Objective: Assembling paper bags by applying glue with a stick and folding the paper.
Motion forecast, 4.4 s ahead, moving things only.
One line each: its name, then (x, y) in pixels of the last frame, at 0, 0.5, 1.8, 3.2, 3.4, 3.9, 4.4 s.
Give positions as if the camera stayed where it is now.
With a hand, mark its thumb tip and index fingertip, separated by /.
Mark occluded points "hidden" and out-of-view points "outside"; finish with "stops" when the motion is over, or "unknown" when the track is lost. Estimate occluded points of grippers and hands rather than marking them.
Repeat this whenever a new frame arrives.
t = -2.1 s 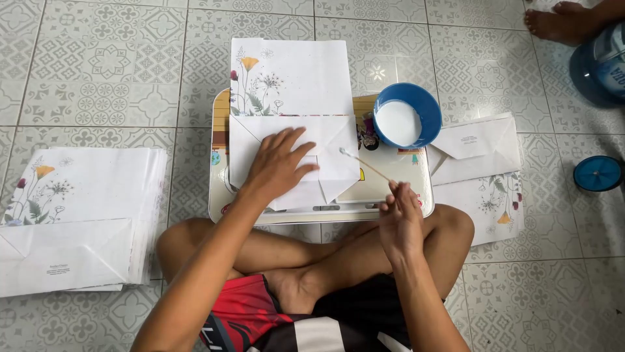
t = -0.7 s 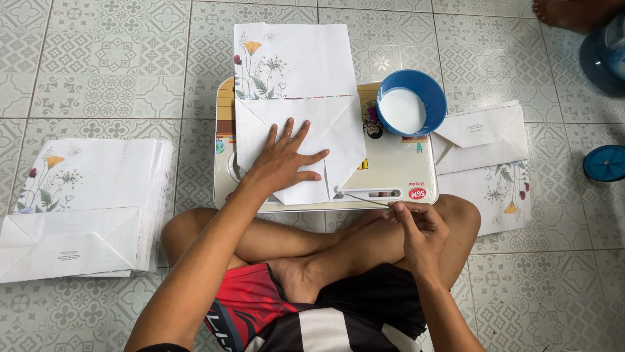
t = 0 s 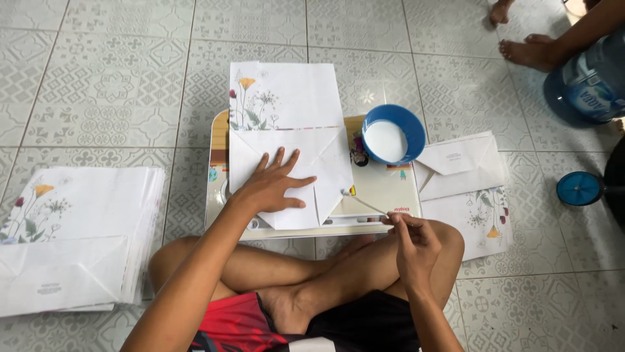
thin glue stick applicator: (367, 204) (354, 221) (328, 242) (312, 235) (292, 237) (324, 235) (305, 210)
left hand: (304, 204)/(312, 180) (303, 208)/(312, 176) (305, 203)/(314, 172) (303, 196)/(312, 169) (303, 196)/(311, 168) (289, 190)/(306, 169) (273, 191)/(290, 154)
right hand: (396, 217)/(396, 218) (383, 245)/(386, 242) (339, 268)/(348, 268) (321, 258)/(329, 259) (302, 259)/(309, 260) (337, 255)/(345, 257) (338, 226)/(341, 225)

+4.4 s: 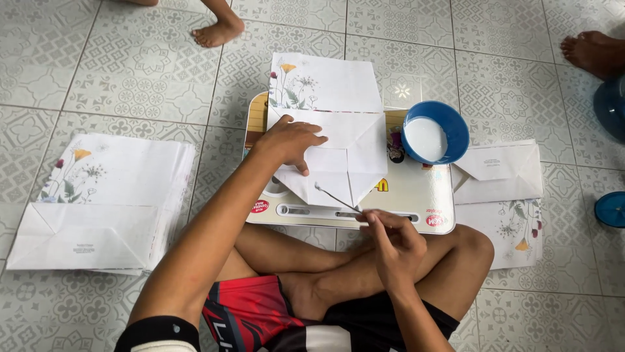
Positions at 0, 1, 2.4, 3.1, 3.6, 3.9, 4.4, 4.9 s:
thin glue stick applicator: (338, 199) (295, 186) (307, 198) (308, 191) (320, 211) (364, 213) (382, 204) (340, 150)
white floral paper bag: (326, 123) (326, 119) (327, 120) (326, 120) (327, 119) (327, 117) (327, 118) (326, 105)
left hand: (302, 178)/(323, 142) (305, 177)/(329, 136) (307, 177)/(328, 138) (306, 177)/(328, 137) (306, 175)/(329, 136) (312, 161)/(320, 136) (280, 177)/(288, 143) (290, 155)/(289, 121)
right hand: (370, 220)/(373, 219) (316, 198)/(318, 197) (329, 211)/(331, 212) (327, 200)/(329, 200) (342, 222)/(344, 221) (398, 237)/(403, 239) (425, 228)/(425, 229) (387, 158)/(383, 166)

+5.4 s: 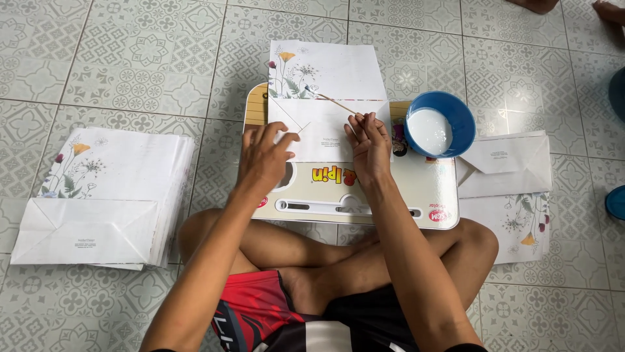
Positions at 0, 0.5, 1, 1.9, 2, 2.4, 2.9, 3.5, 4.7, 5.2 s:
thin glue stick applicator: (333, 102) (337, 98) (339, 100) (322, 110) (325, 111) (343, 112) (453, 133) (458, 150) (456, 161) (456, 161)
white floral paper bag: (328, 99) (326, 100) (326, 101) (327, 98) (326, 99) (326, 100) (328, 99) (326, 101) (319, 142) (316, 158)
left hand: (291, 154)/(296, 139) (346, 176)/(348, 155) (312, 171)/(308, 150) (317, 173)/(322, 155) (318, 174)/(323, 157) (325, 177)/(328, 160) (344, 177)/(346, 154) (321, 149)/(323, 127) (256, 166)/(239, 147) (236, 203)/(234, 195)
right hand: (374, 113)/(368, 119) (379, 114)/(369, 118) (379, 116)/(371, 119) (367, 116)/(362, 121) (370, 116)/(365, 122) (393, 124)/(388, 128) (484, 149)/(486, 150) (485, 156)/(499, 154) (380, 205)/(390, 195) (385, 166)/(386, 156)

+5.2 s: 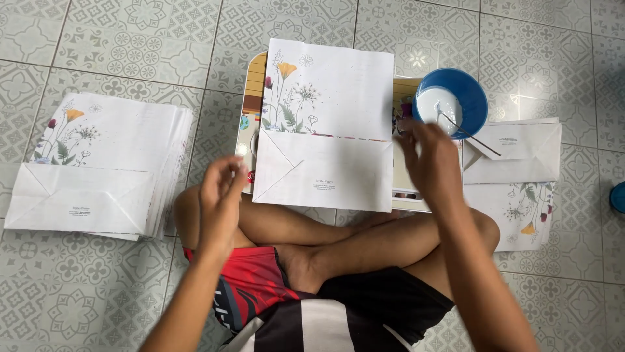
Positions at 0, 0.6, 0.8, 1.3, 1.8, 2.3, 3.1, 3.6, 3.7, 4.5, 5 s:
white floral paper bag: (327, 125) (328, 129) (329, 129) (312, 133) (127, 158) (98, 174) (105, 171) stops
left hand: (245, 166)/(243, 158) (284, 217)/(295, 211) (285, 211)/(302, 212) (268, 210)/(276, 212) (70, 240)/(86, 238) (43, 240)/(54, 243) (129, 196)/(109, 182) (141, 186)/(126, 168) (143, 187)/(128, 169) (155, 183)/(155, 170) (437, 199)/(446, 193)
right hand: (398, 136)/(400, 126) (369, 57)/(368, 48) (366, 59)/(365, 56) (351, 55)/(352, 49) (183, 66)/(184, 58) (167, 104)/(164, 94) (120, 174)/(120, 142) (138, 159)/(150, 127) (141, 160)/(151, 127) (142, 163)/(158, 132) (499, 214)/(504, 196)

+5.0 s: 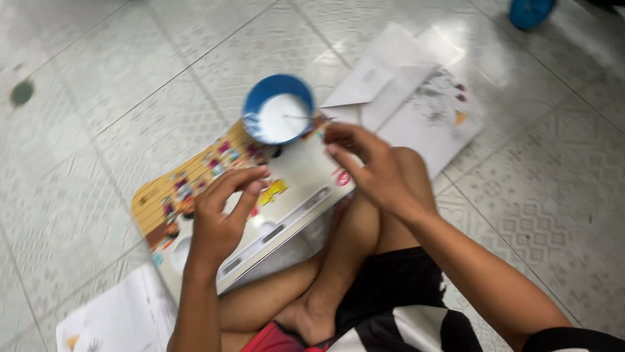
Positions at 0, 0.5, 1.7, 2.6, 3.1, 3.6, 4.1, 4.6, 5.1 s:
white floral paper bag: (410, 112) (422, 69) (411, 87) (204, 28) (205, 169) (208, 160) (220, 162) (229, 163) (228, 166)
left hand: (260, 184)/(267, 173) (419, 53)/(402, 30) (371, 59)/(356, 39) (128, 117)/(117, 88) (230, 244)/(226, 228) (245, 220)/(244, 198) (210, 217)/(211, 212) (245, 238)/(213, 184) (258, 226)/(217, 177)
right hand: (328, 149)/(327, 131) (458, 113)/(468, 111) (445, 145)/(465, 145) outside (180, 76)/(156, 74) (189, 117)/(173, 110) (277, 171)/(267, 170) (285, 207)/(247, 158) (285, 212)/(244, 155)

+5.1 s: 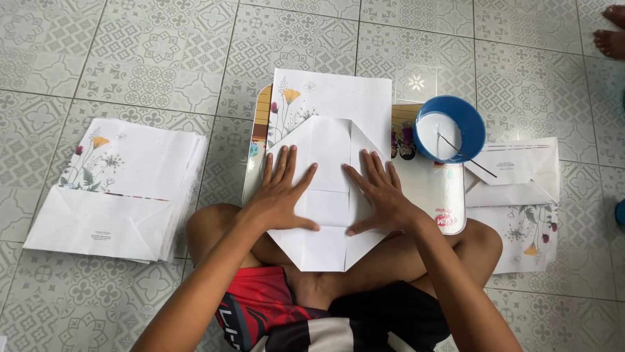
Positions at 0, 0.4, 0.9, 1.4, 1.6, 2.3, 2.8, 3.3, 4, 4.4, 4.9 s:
thin glue stick applicator: (466, 156) (466, 156) (462, 150) (458, 159) (463, 153) (450, 127) (452, 138) (425, 139) (302, 150) (317, 137) (302, 149)
left hand: (319, 231)/(314, 165) (357, 199)/(353, 169) (356, 199)/(359, 174) (357, 200)/(358, 174) (357, 200)/(359, 174) (356, 201)/(357, 176) (357, 203)/(356, 178) (360, 209)/(355, 180) (352, 205)/(349, 188) stops
right hand: (345, 236)/(346, 165) (368, 202)/(376, 169) (488, 167)/(489, 159) (483, 186)/(480, 183) (492, 177)/(489, 173) (465, 147)/(465, 145) (493, 164)/(486, 166) (469, 172)/(462, 175) (340, 157)/(337, 162) (357, 146)/(353, 152) (339, 156)/(337, 162)

